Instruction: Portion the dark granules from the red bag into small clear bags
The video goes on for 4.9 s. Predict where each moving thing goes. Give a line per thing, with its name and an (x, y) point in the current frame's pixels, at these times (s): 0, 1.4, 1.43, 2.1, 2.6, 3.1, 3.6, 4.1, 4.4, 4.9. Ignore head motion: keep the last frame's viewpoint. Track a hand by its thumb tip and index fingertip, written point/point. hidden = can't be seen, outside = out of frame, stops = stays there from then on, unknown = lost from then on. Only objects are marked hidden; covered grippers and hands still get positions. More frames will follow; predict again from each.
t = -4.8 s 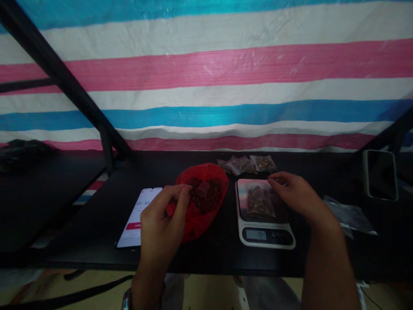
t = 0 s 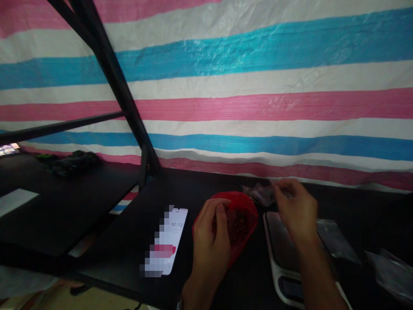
red plastic bag of granules: (235, 225) (224, 217) (225, 216) (223, 227) (227, 229) (233, 230) (242, 229) (220, 226) stops
small clear zip bag: (337, 240) (337, 240) (337, 240) (337, 240) (337, 240) (337, 240) (338, 243) hidden (250, 287) (168, 253)
small clear plastic cup: (226, 219) (226, 219) (226, 219) (226, 219) (226, 219) (226, 219) (226, 219) (226, 219) (231, 220) (239, 222)
left hand: (219, 204)/(231, 206) (194, 240)/(214, 229) (193, 235)/(212, 227) (195, 237)/(204, 217) (194, 235)/(203, 210) (199, 224)/(205, 204) (228, 222)/(238, 207) (324, 283)/(294, 235) (283, 254)/(270, 233) (201, 234)/(204, 236)
right hand: (273, 186)/(274, 187) (258, 199)/(242, 195) (259, 200)/(242, 196) (252, 229)/(232, 211) (253, 223)/(242, 205) (327, 223)/(329, 214) (332, 223)/(326, 224) (285, 254)/(279, 259) (263, 238)/(260, 246) (231, 213)/(229, 217)

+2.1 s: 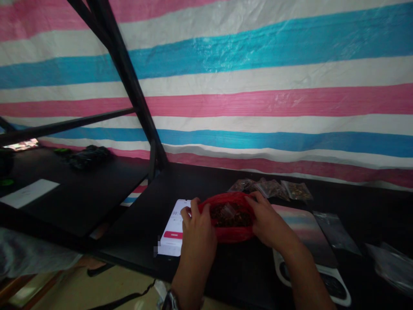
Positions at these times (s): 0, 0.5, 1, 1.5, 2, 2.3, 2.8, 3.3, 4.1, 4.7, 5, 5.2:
red plastic bag of granules: (228, 217) (232, 218) (238, 218) (248, 218) (224, 215) stops
small clear zip bag: (336, 232) (336, 232) (336, 232) (336, 232) (317, 249) (257, 238) (185, 229) (198, 245) (220, 241) (223, 231) (223, 233) (219, 228)
small clear plastic cup: (228, 213) (228, 213) (228, 213) (228, 213) (228, 213) (233, 213) (243, 213) (242, 212) (253, 208) (252, 208) (252, 209) (248, 208)
left hand: (202, 225)/(210, 207) (201, 223)/(209, 201) (207, 212)/(212, 195) (234, 210)/(243, 198) (321, 258)/(296, 222) (284, 235)/(273, 219) (210, 219)/(211, 222) (229, 244)/(226, 241) (240, 239)/(236, 238) (231, 228)/(233, 224) (235, 231)/(234, 232) (234, 228)/(233, 230)
right hand: (255, 219)/(237, 203) (257, 214)/(246, 197) (329, 216)/(332, 208) (334, 217)/(328, 217) (286, 237)/(281, 241) (266, 223)/(263, 230) (236, 203)/(234, 207) (243, 212)/(232, 208) (252, 214)/(245, 208) (249, 214)/(244, 208) (247, 215)/(241, 208) (242, 214)/(237, 207)

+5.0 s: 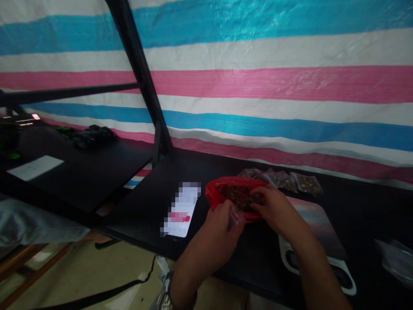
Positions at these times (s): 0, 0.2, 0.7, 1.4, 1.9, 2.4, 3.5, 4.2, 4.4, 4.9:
small clear zip bag: (235, 217) (233, 211) (221, 207) (213, 206) (212, 201) (222, 206) (217, 207) (217, 204) stops
small clear plastic cup: (257, 199) (252, 197) (240, 204) (246, 196) (236, 200) (239, 197) (243, 191) (238, 205) (241, 206) (236, 203)
left hand: (242, 217)/(241, 218) (242, 214)/(240, 216) (233, 207)/(232, 205) (227, 203)/(227, 203) (222, 198)/(222, 197) (230, 208)/(230, 205) (227, 206)/(226, 208) (227, 203)/(225, 205) (228, 203)/(228, 203) (229, 202)/(226, 200)
right hand: (253, 203)/(247, 196) (248, 202)/(243, 195) (241, 202)/(233, 200) (241, 195)/(240, 190) (232, 202)/(225, 198) (243, 195)/(237, 193) (242, 191)/(237, 187) (239, 207)/(233, 203) (238, 211)/(232, 208) (236, 207)/(230, 203)

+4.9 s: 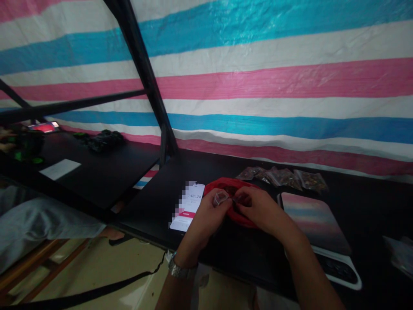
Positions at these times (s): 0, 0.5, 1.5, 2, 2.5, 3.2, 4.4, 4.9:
small clear zip bag: (220, 199) (224, 205) (224, 206) (241, 225) (233, 214) (238, 213) (228, 214) (224, 212)
small clear plastic cup: (239, 201) (242, 196) (253, 202) (260, 212) (258, 212) (257, 203) (253, 196) (243, 194)
left hand: (232, 199)/(230, 197) (232, 205)/(232, 204) (233, 207)/(232, 204) (249, 227)/(249, 223) (246, 215)/(243, 212) (249, 206)/(246, 208) (233, 212)/(234, 211) (229, 213)/(229, 211)
right hand: (239, 204)/(233, 201) (243, 193)/(240, 192) (254, 204)/(246, 200) (263, 212)/(252, 211) (255, 218)/(250, 218) (261, 200)/(256, 195) (254, 200)/(247, 194) (243, 194)/(237, 191)

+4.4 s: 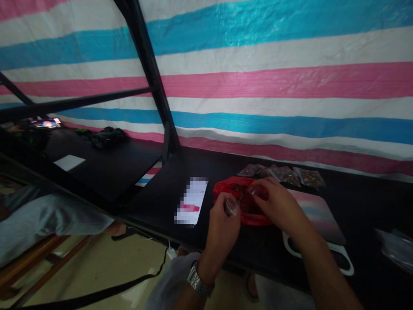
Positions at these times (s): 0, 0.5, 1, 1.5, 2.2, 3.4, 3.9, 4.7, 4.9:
small clear zip bag: (231, 208) (226, 206) (218, 200) (216, 199) (225, 201) (230, 206) (225, 205) (216, 214) (246, 231)
small clear plastic cup: (254, 191) (244, 190) (244, 195) (244, 200) (253, 202) (236, 198) (231, 193) (257, 200) (255, 193)
left hand: (236, 205)/(237, 205) (232, 207)/(232, 204) (229, 200)/(227, 198) (230, 198)/(225, 196) (239, 203)/(234, 202) (240, 201)/(238, 200) (234, 201)/(233, 197) (223, 199)/(220, 198) (250, 215)/(251, 216)
right hand: (255, 195)/(249, 190) (244, 190)/(239, 187) (243, 197)/(240, 195) (245, 198)/(241, 198) (255, 207)/(246, 201) (243, 195)/(236, 187) (237, 200)/(229, 182) (263, 207)/(249, 196) (254, 198)/(246, 191)

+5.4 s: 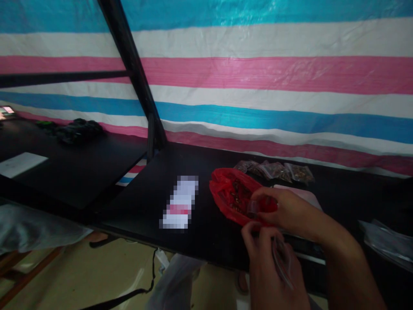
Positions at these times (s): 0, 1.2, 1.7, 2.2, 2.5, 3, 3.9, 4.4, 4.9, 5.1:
small clear zip bag: (282, 261) (269, 250) (262, 244) (255, 239) (241, 232) (233, 225) (226, 211) (225, 210) (207, 209) (217, 228)
small clear plastic cup: (255, 206) (260, 199) (252, 197) (248, 203) (249, 202) (253, 210) (233, 199) (233, 191) (250, 196) (246, 200)
left hand: (279, 246)/(285, 239) (266, 240)/(271, 234) (257, 231)/(265, 232) (259, 226)/(264, 230) (254, 218)/(253, 223) (245, 213)/(245, 218) (236, 204)/(232, 197) (233, 200)/(231, 194) (214, 195)/(213, 197) (225, 207)/(223, 204)
right hand: (265, 214)/(251, 206) (267, 207)/(254, 200) (256, 204)/(246, 198) (253, 209)/(244, 204) (251, 210)/(241, 202) (256, 210)/(249, 207) (239, 208)/(225, 198) (241, 199)/(230, 183) (260, 205)/(244, 192) (250, 203)/(240, 194)

